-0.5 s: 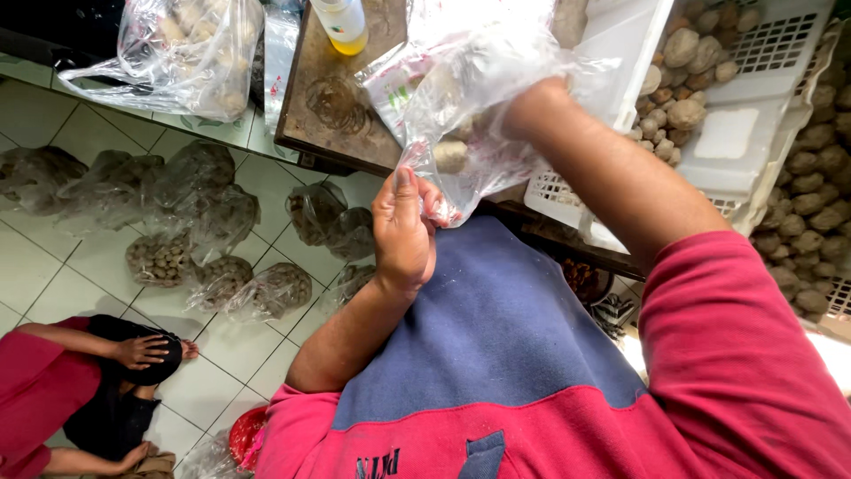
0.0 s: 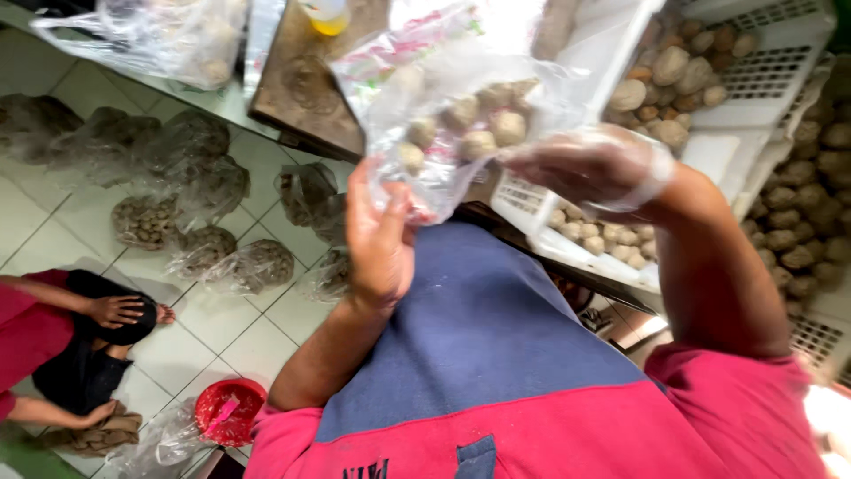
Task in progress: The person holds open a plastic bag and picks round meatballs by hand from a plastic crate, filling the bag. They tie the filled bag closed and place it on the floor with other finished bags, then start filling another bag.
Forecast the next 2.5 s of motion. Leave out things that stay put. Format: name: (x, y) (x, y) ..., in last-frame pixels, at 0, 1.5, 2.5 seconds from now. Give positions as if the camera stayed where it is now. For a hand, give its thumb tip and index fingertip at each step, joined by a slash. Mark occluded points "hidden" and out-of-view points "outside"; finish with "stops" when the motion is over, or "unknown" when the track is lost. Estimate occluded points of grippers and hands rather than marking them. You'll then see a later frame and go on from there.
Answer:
clear plastic bag with meatballs: (459, 130) (466, 141) (478, 139)
left hand: (393, 195)/(386, 166) (404, 209)/(403, 165) (423, 215)/(408, 164)
right hand: (550, 155)/(524, 136) (595, 185)/(595, 172) (595, 160)/(595, 143)

